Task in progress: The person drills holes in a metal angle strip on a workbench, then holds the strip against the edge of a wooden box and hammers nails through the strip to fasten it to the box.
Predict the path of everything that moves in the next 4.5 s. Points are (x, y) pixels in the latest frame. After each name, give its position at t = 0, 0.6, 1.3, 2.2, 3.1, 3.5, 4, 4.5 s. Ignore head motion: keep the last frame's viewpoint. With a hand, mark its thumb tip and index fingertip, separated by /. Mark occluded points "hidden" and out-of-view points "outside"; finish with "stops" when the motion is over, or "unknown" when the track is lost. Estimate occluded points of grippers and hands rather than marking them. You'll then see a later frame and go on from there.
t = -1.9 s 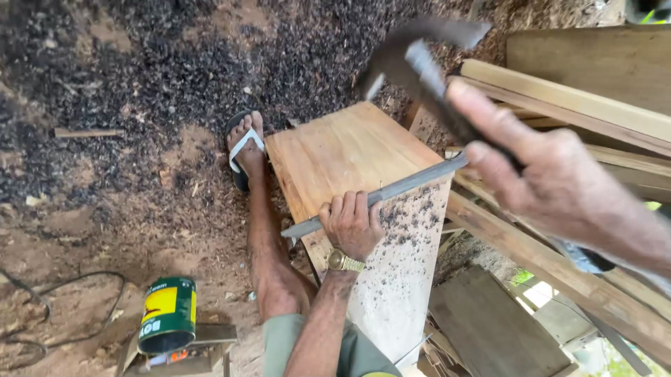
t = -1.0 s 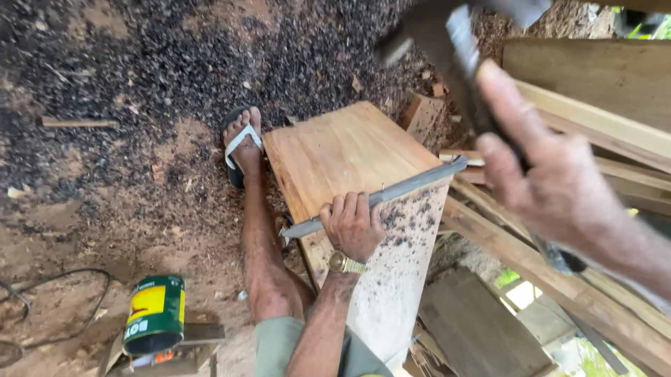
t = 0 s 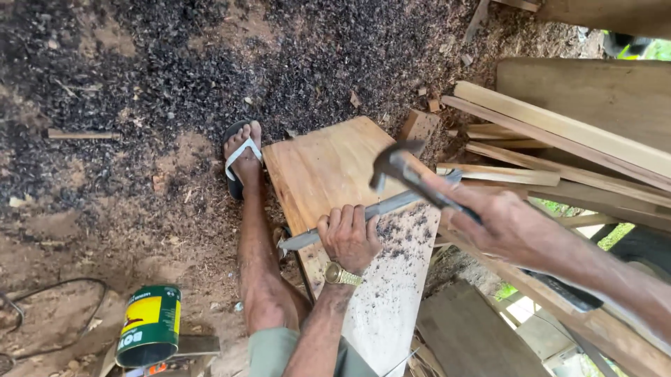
claw hammer: (440, 199) (488, 114) (460, 150) (491, 132) (454, 208) (456, 210) (436, 260) (401, 285)
gray metal angle strip: (372, 210) (370, 206) (372, 214) (374, 209) (378, 213) (388, 216) (388, 202) (385, 218)
left hand: (374, 214)/(363, 209) (373, 215)/(361, 210) (372, 214)/(360, 211) (375, 216)/(362, 213) (380, 219)/(366, 211) (386, 222)/(371, 210) (383, 199)/(376, 192) (384, 206)/(376, 196)
right hand: (454, 211)/(438, 175) (467, 182)/(448, 137) (469, 192)/(450, 145) (466, 176)/(456, 126) (473, 235)/(461, 197) (468, 233)/(458, 194) (422, 287)/(422, 285) (387, 287)/(400, 288)

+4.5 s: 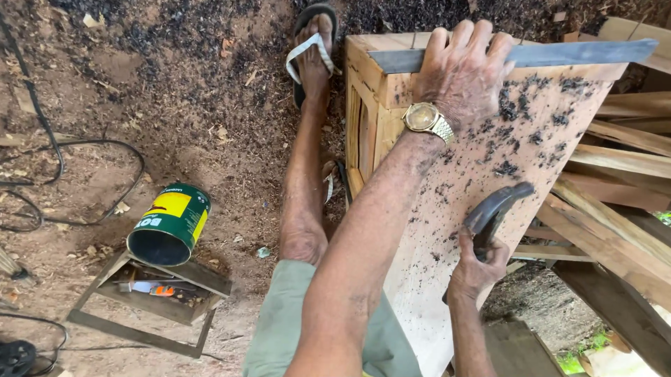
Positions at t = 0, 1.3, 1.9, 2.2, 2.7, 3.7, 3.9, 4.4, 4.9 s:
claw hammer: (485, 230) (479, 244) (487, 247) (481, 245) (483, 247) (475, 245) (475, 247) (482, 244) (481, 243)
gray metal angle strip: (516, 55) (489, 69) (483, 54) (489, 57) (532, 65) (516, 50) (514, 53) (521, 53) (523, 52)
left hand: (507, 64)/(500, 42) (395, 123)/(358, 77) (398, 122)/(372, 70) (389, 128)/(372, 76) (375, 101)/(358, 65) (381, 91)/(374, 72) (379, 90)/(372, 74) (381, 89)/(373, 66) (374, 99)/(372, 65)
right hand: (465, 230)/(482, 237) (459, 240)/(471, 255) (466, 243)/(477, 250) (462, 243)/(473, 253) (466, 243)/(475, 257) (481, 243)/(474, 237) (477, 244)/(470, 238) (462, 242)/(472, 249) (457, 243)/(468, 250)

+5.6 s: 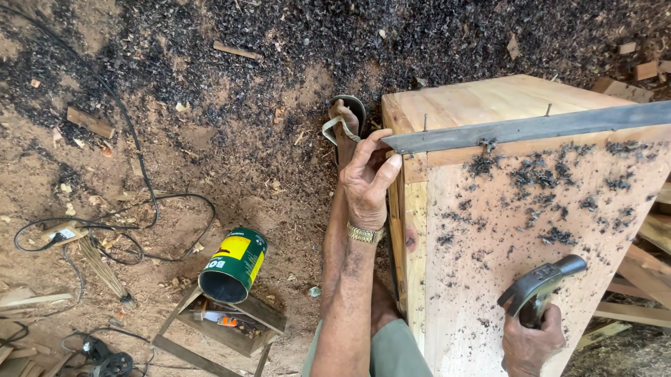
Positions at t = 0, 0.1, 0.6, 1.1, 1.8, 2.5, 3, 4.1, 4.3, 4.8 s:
claw hammer: (535, 302) (533, 301) (536, 293) (569, 220) (497, 43) outside outside outside (477, 33) (488, 67)
gray metal angle strip: (533, 129) (532, 128) (558, 120) (535, 98) (482, 98) (492, 98) (504, 92) (502, 107) (502, 103) (502, 87)
left hand: (395, 160)/(388, 133) (396, 160)/(388, 132) (406, 158)/(391, 125) (415, 142)/(392, 111) (406, 134)/(388, 115) (413, 134)/(395, 126) (414, 134)/(396, 123) (419, 135)/(399, 125) (418, 133)/(399, 122) (415, 128)/(397, 118)
right hand: (512, 294)/(523, 312) (510, 294)/(523, 312) (515, 295)/(540, 304) (558, 244)/(566, 210) (488, 66)/(481, 20) outside outside outside (506, 1)/outside (520, 69)/(511, 38)

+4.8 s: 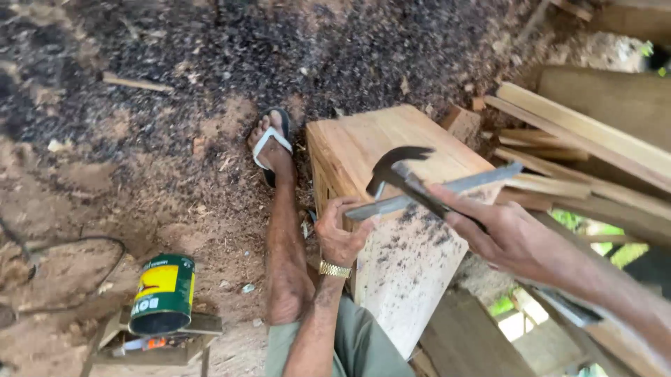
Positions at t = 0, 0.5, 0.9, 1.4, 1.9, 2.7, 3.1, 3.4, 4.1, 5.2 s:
claw hammer: (442, 209) (462, 182) (479, 185) (562, 135) (559, 183) (450, 219) (441, 226) (517, 166) (471, 202) (471, 159)
gray metal angle strip: (435, 193) (430, 198) (431, 199) (431, 197) (436, 195) (437, 192) (437, 193) (431, 202) (430, 208) (430, 191)
right hand: (466, 224)/(454, 189) (475, 218)/(461, 172) (487, 222)/(470, 183) (521, 178)/(498, 172) (553, 221)/(560, 155) (458, 239)/(448, 200) (452, 240)/(440, 195) (502, 202)/(483, 149) (498, 229)/(477, 196) (524, 180)/(509, 123)

